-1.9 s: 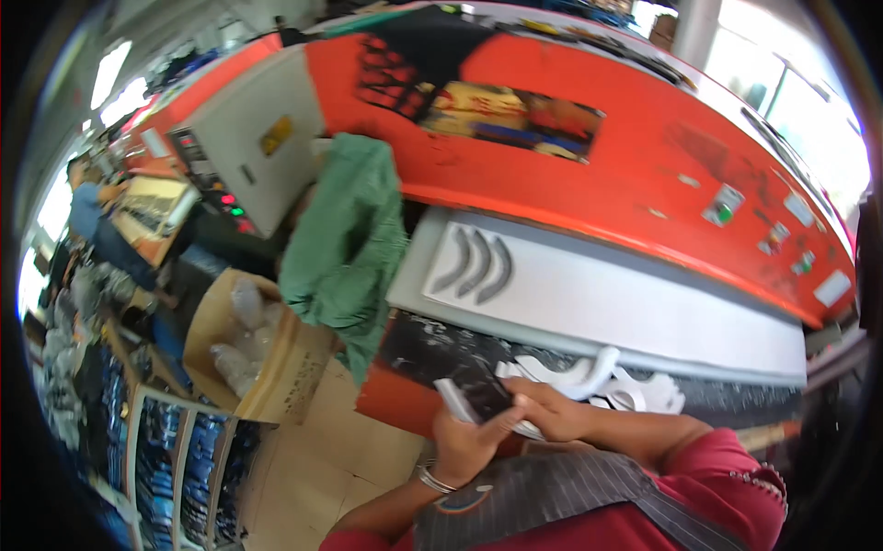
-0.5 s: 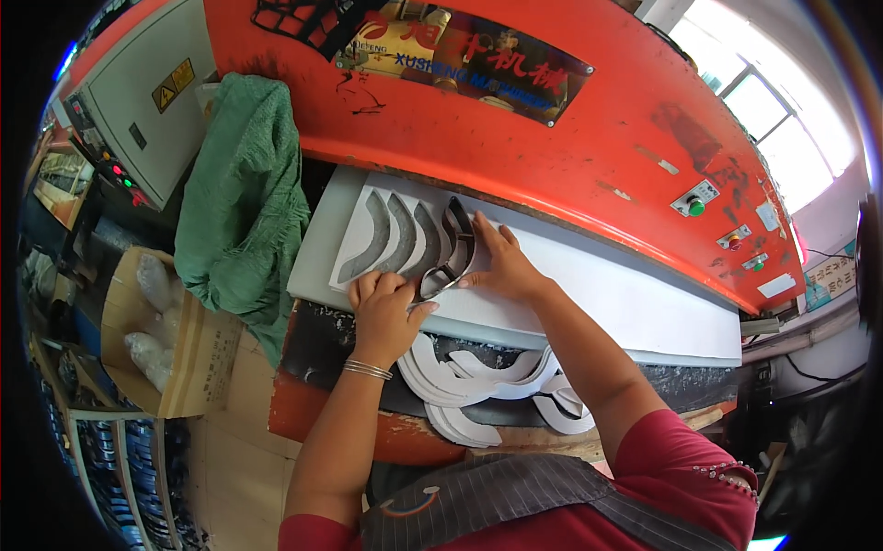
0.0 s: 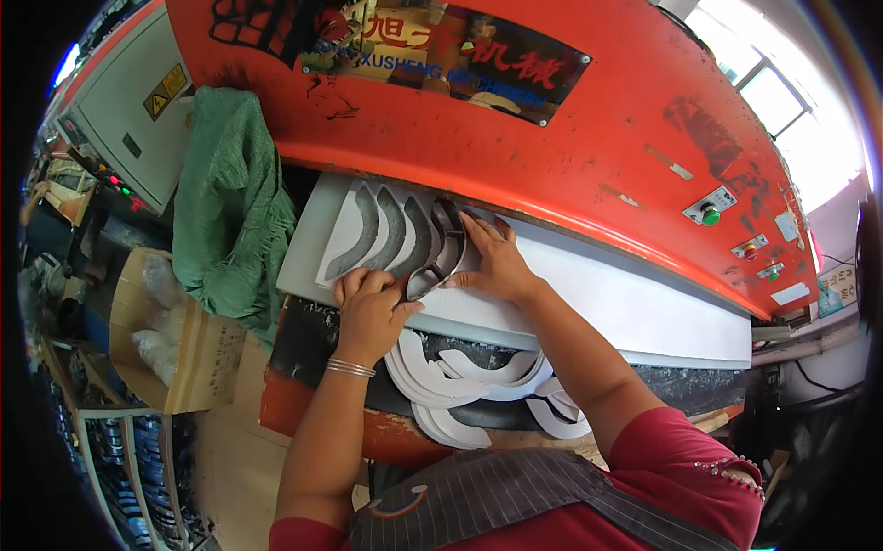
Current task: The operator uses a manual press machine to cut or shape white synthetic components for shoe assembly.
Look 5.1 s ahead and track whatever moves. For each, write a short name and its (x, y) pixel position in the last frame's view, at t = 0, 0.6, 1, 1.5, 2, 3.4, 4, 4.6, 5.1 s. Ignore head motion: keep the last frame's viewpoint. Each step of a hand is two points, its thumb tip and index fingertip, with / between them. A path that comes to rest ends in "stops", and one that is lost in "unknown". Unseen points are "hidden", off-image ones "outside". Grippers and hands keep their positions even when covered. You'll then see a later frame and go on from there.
curved metal cutting die: (444, 252) (437, 211) (438, 218) (440, 227) (441, 236) (523, 484) (489, 441) (581, 316) (469, 271)
stack of white curved cut pieces: hidden hidden hidden hidden hidden (498, 476) (451, 435) (430, 408) (459, 291)
left hand: (419, 308)/(402, 290) (636, 275)/(629, 250) (688, 249)/(669, 251) (540, 360)/(525, 360) (489, 386)/(476, 372) (513, 503)/(518, 468) (460, 437)/(461, 417) (422, 399)/(402, 385) (450, 322)/(433, 287)
right hand: (450, 291)/(466, 214) (749, 265)/(763, 258) (781, 260)/(775, 264) (739, 207)/(753, 186) (461, 288)/(441, 263) (509, 484)/(499, 447) (503, 440)/(487, 421) (570, 334)/(577, 310) (482, 299)/(470, 259)

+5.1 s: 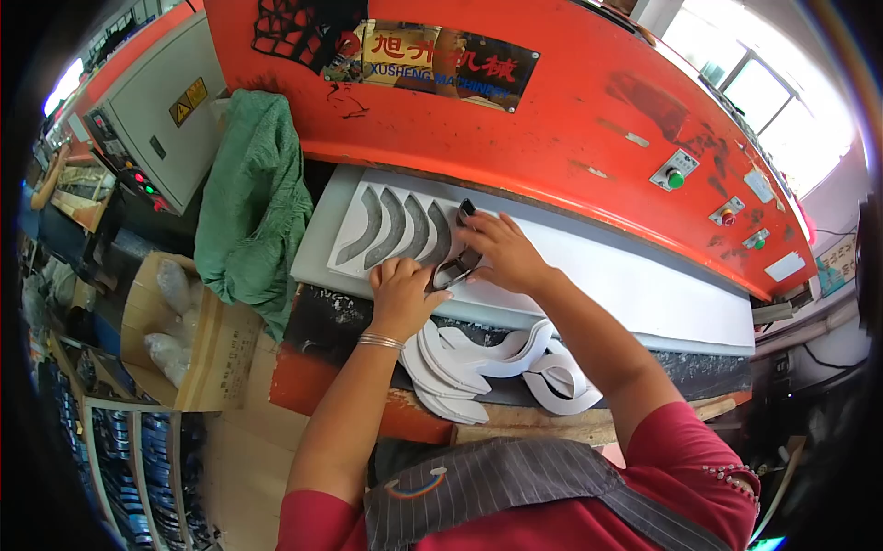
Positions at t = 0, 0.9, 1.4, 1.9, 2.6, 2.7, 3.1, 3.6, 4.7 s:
curved metal cutting die: (461, 248) (463, 233) (461, 197) (461, 197) (461, 197) (461, 197) (458, 220) (530, 276) (513, 395)
left hand: (447, 300)/(431, 268) (444, 281)/(423, 267) (558, 232)/(550, 202) (659, 226)/(642, 230) (553, 336)/(542, 337) (549, 355)/(538, 356) (450, 281)/(435, 256) (458, 321)/(439, 282) (521, 422)/(507, 401)
right hand: (476, 280)/(462, 242) (468, 260)/(480, 204) (699, 248)/(709, 228) (766, 234)/(769, 238) (564, 230)/(566, 196) (546, 248)/(541, 216) (456, 262)/(436, 238) (531, 274)/(523, 243) (521, 418)/(496, 384)

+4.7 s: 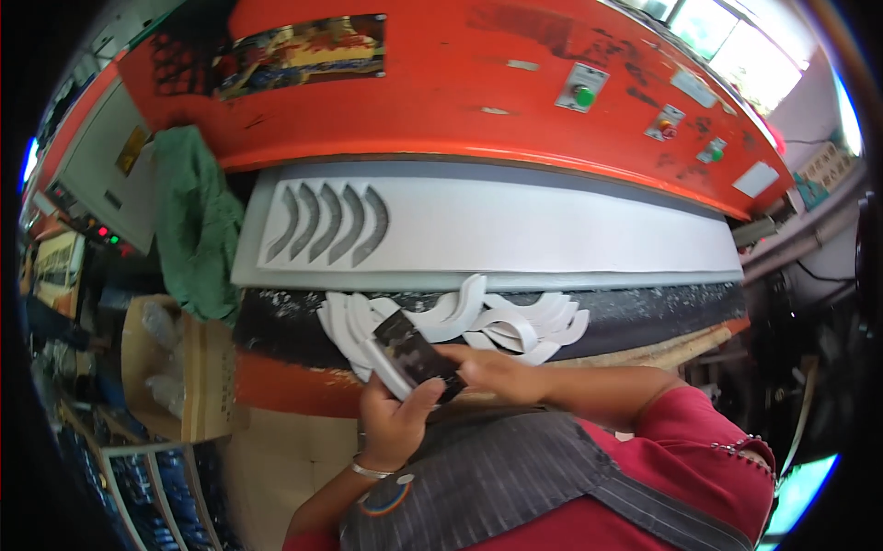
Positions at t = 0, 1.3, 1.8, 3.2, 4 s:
curved metal cutting die: (418, 357) (401, 211) (398, 215) hidden (394, 222)
stack of white curved cut pieces: (388, 371) (407, 350) stops
left hand: (443, 386)/(430, 366) (395, 268)/(377, 249) (391, 271)/(377, 260) (518, 286)/(505, 300) (438, 316)/(418, 302)
right hand: (445, 382)/(422, 351) (413, 249)/(409, 181) (414, 255)/(413, 186) (722, 141)/(724, 141) (431, 251)/(407, 236)

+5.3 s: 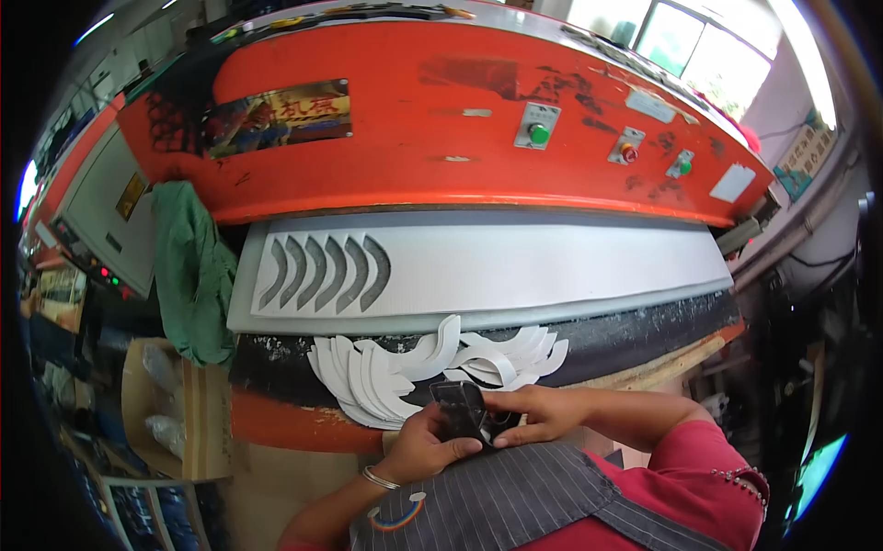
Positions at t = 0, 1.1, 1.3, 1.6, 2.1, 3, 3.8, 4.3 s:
curved metal cutting die: (465, 412) (437, 390) (468, 380) (509, 270) (395, 267) (401, 270) hidden hidden
stack of white curved cut pieces: hidden (408, 398) (436, 433) (401, 406) stops
left hand: (481, 448)/(475, 414) (416, 397)/(416, 386) (426, 422)/(433, 428) (364, 372)/(336, 356) (405, 320)/(381, 299) (396, 316)/(381, 305) (579, 171)/(561, 183) (495, 347)/(485, 354)
right hand: (503, 444)/(464, 398) (449, 405)/(440, 390) (497, 367)/(482, 371) (512, 293)/(514, 274) (418, 294)/(393, 269) (414, 293)/(404, 239) (703, 155)/(712, 157) (669, 133)/(674, 122)

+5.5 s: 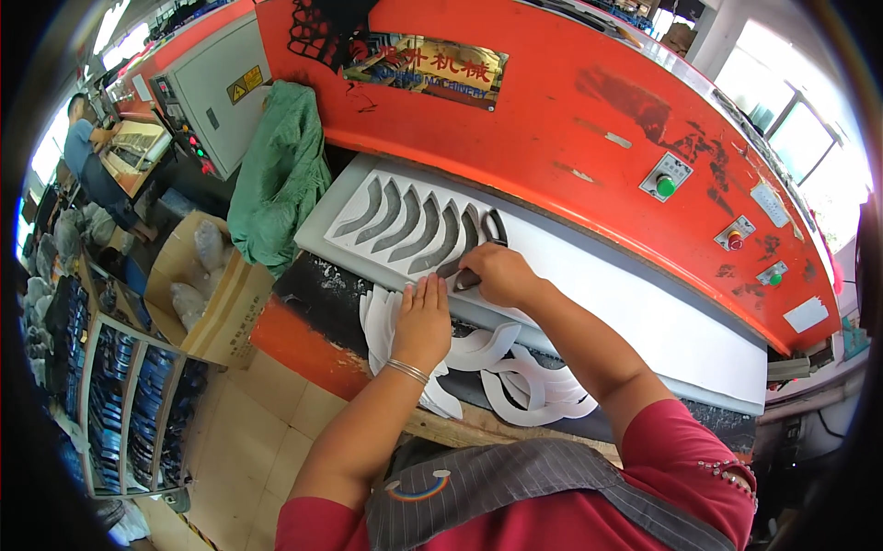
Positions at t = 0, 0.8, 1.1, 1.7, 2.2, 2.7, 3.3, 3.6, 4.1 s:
curved metal cutting die: (483, 248) (574, 350) (566, 353) (550, 327) (533, 214) (515, 196) (544, 175) (544, 175) hidden
stack of white curved cut pieces: hidden hidden hidden (485, 327) (452, 295) stops
left hand: (442, 314)/(437, 277) (511, 343)/(522, 314) (515, 341)/(520, 312) (481, 316)/(484, 318) (480, 244)/(465, 204) (497, 227)/(487, 212) (501, 216)/(490, 185) (631, 208)/(626, 190) (623, 220)/(605, 222)
right hand: (482, 278)/(467, 263) (508, 339)/(510, 308) (505, 332)/(506, 301) (545, 312)/(540, 300) (535, 221)/(527, 199) (520, 213)/(529, 169) (550, 216)/(564, 172) (764, 239)/(772, 236) (792, 254)/(793, 254)

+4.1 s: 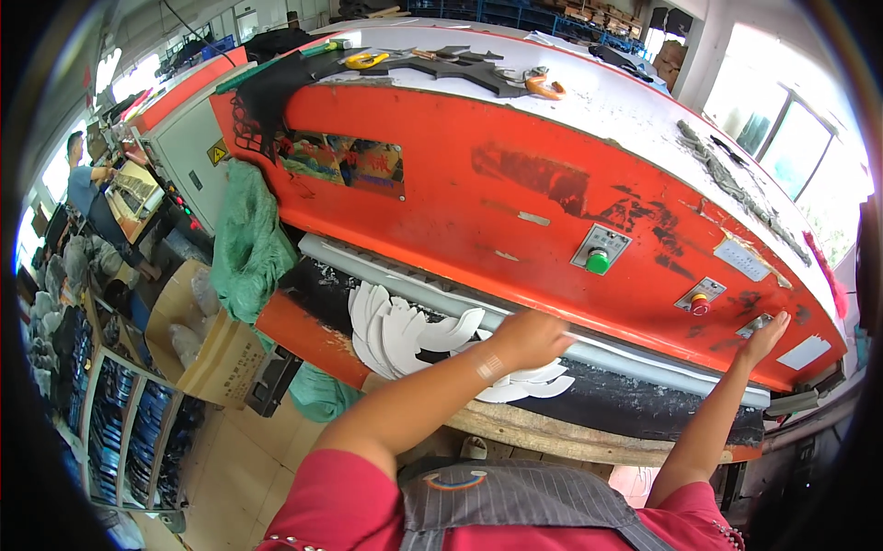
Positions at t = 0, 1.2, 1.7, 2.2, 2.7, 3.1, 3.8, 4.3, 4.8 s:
curved metal cutting die: hidden (446, 312) (480, 423) (449, 496) (430, 484) (440, 460) (476, 334) (473, 329) (473, 325)
stack of white curved cut pieces: hidden hidden hidden hidden (409, 468) (410, 459) (398, 443) stops
left hand: (567, 340)/(548, 344) (414, 375)/(409, 343) (451, 450)/(446, 395) (441, 527)/(459, 499) (438, 516)/(439, 491) (422, 471)/(426, 469) (438, 385)/(421, 335) (453, 376)/(444, 351) (451, 371)/(443, 347)
right hand: (786, 313)/(787, 311) (443, 341)/(431, 330) (477, 444)/(486, 403) (462, 520)/(444, 484) (431, 501)/(423, 472) (445, 486)/(444, 457) (483, 361)/(471, 340) (474, 364)/(484, 310) (473, 356)/(483, 305)

